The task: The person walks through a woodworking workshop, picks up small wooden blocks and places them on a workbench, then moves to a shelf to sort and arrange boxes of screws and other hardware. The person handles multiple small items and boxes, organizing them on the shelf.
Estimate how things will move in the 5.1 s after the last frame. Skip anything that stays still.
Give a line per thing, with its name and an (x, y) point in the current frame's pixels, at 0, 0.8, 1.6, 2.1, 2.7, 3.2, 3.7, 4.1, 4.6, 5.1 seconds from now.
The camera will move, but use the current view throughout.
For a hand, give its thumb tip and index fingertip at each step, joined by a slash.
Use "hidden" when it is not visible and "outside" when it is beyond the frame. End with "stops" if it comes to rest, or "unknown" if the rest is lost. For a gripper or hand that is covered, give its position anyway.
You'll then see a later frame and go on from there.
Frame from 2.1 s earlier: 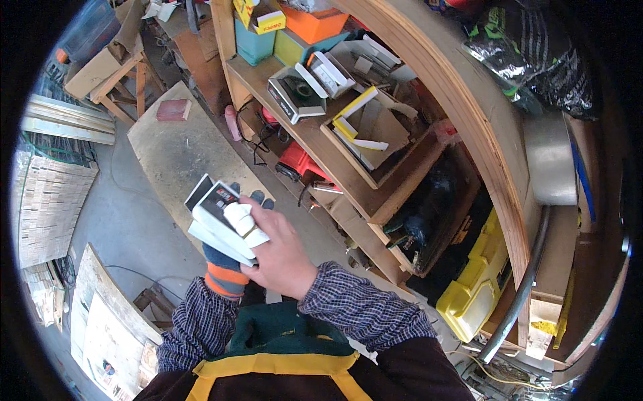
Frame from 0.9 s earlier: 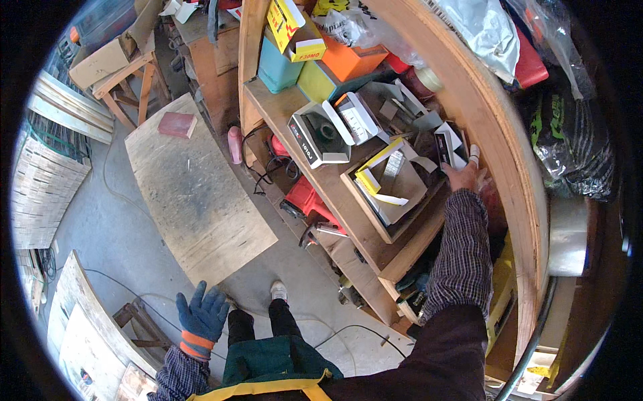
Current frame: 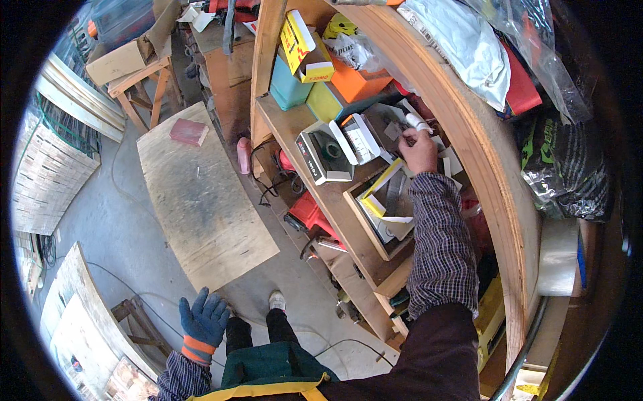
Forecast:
open yellow box of nail strips: (388, 193) (388, 193) (392, 201) (378, 204) (307, 240) (281, 239) (277, 245) (272, 245) (256, 246) (213, 240)
closed white-and-blue box: hidden hidden hidden hidden (407, 199) (407, 199) (408, 192) (430, 186) (381, 208) (385, 210)
left hand: (183, 299)/(205, 290) (183, 306)/(202, 299) (365, 213)/(357, 190) (344, 202)/(342, 195) (280, 245)/(291, 233) (244, 243)/(254, 236) (242, 255)/(248, 237) (236, 253)/(243, 233) (235, 265)/(229, 247) (193, 242)/(196, 240)
right hand: (403, 136)/(410, 131) (405, 133)/(414, 128) (408, 217)/(424, 216) (389, 233)/(404, 225) (322, 265)/(352, 237) (402, 214)/(425, 206) (403, 204)/(428, 186) (429, 199)/(442, 187) (376, 231)/(404, 196) (436, 203)/(452, 195)

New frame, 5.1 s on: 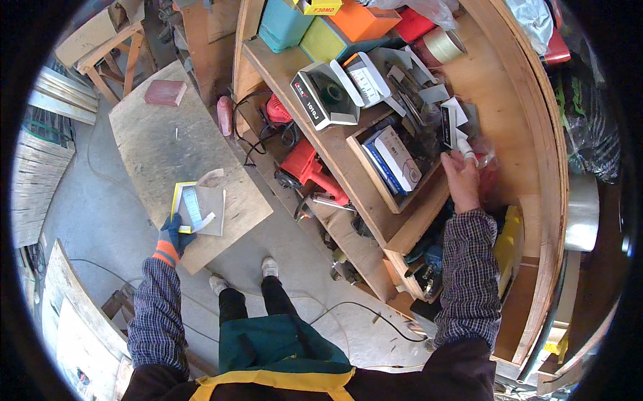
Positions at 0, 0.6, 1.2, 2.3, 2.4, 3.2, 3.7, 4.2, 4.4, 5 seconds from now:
large open gray-and-black box of nail strips: (410, 82) (410, 82) (410, 82) (410, 82) (404, 70) stops
left hand: (177, 214)/(180, 211) (164, 241)/(155, 231) (175, 273)/(170, 262) (196, 268)/(193, 259) (197, 269)/(194, 260) (200, 274)/(198, 267) (199, 274)/(196, 267) (198, 275)/(197, 269) (197, 277)/(196, 271) (241, 328)/(238, 324)
right hand: (443, 154)/(456, 146) (455, 141)/(475, 134) (445, 117)/(461, 112) (379, 99)/(386, 75) (386, 93)/(395, 78) (417, 84)/(418, 81) (419, 87)/(421, 81) (425, 91)/(429, 85) (432, 93)/(436, 87) (419, 112)/(424, 107)

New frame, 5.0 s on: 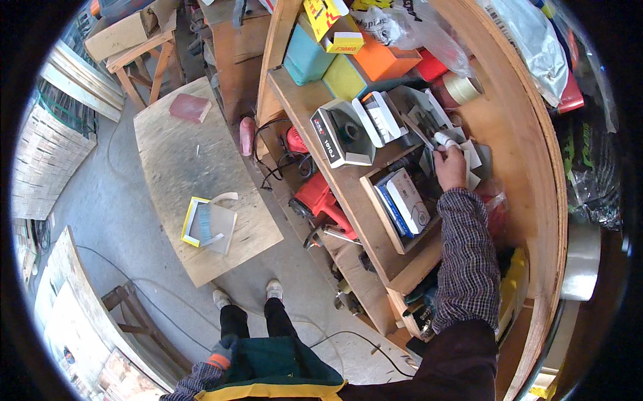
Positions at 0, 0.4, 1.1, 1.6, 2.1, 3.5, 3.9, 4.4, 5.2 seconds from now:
small white labeled staple box: (383, 117) (383, 117) (383, 117) (378, 117) (412, 110) outside outside outside hidden
left hand: (237, 343)/(235, 339) (244, 354)/(240, 352) (239, 351)/(236, 349) (238, 351)/(234, 349) (227, 334)/(229, 329) outside outside outside outside/(206, 395)
right hand: (435, 152)/(440, 147) (424, 111)/(433, 110) (361, 168)/(365, 150) (388, 146)/(396, 133) (413, 138)/(427, 134) outside outside outside (241, 362)/(243, 351)

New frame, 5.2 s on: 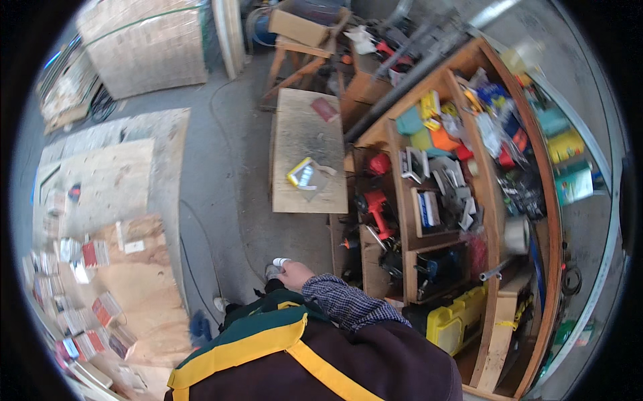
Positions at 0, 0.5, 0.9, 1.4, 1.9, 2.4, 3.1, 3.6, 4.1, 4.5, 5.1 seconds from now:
small black-and-white box with open flaps: (468, 214) (468, 214) (468, 214) (468, 214) (468, 216) (469, 211) (468, 199) stops
left hand: (200, 318)/(196, 309) (213, 274)/(212, 268) (208, 264)/(209, 261) (216, 290)/(215, 289) (224, 290)/(222, 290) (220, 285)/(220, 285) (217, 286)/(219, 288) (218, 283)/(219, 286) (217, 284)/(219, 286) (219, 283)/(221, 286) (226, 282)/(225, 283)
right hand: (278, 276)/(282, 270) (311, 263)/(317, 260) (311, 243)/(316, 242) (460, 221)/(476, 230) (463, 219)/(475, 222) (467, 220)/(482, 217) (445, 206)/(453, 203) (447, 206)/(455, 200) (450, 199)/(458, 193) (447, 191)/(454, 188) (453, 183)/(455, 180)

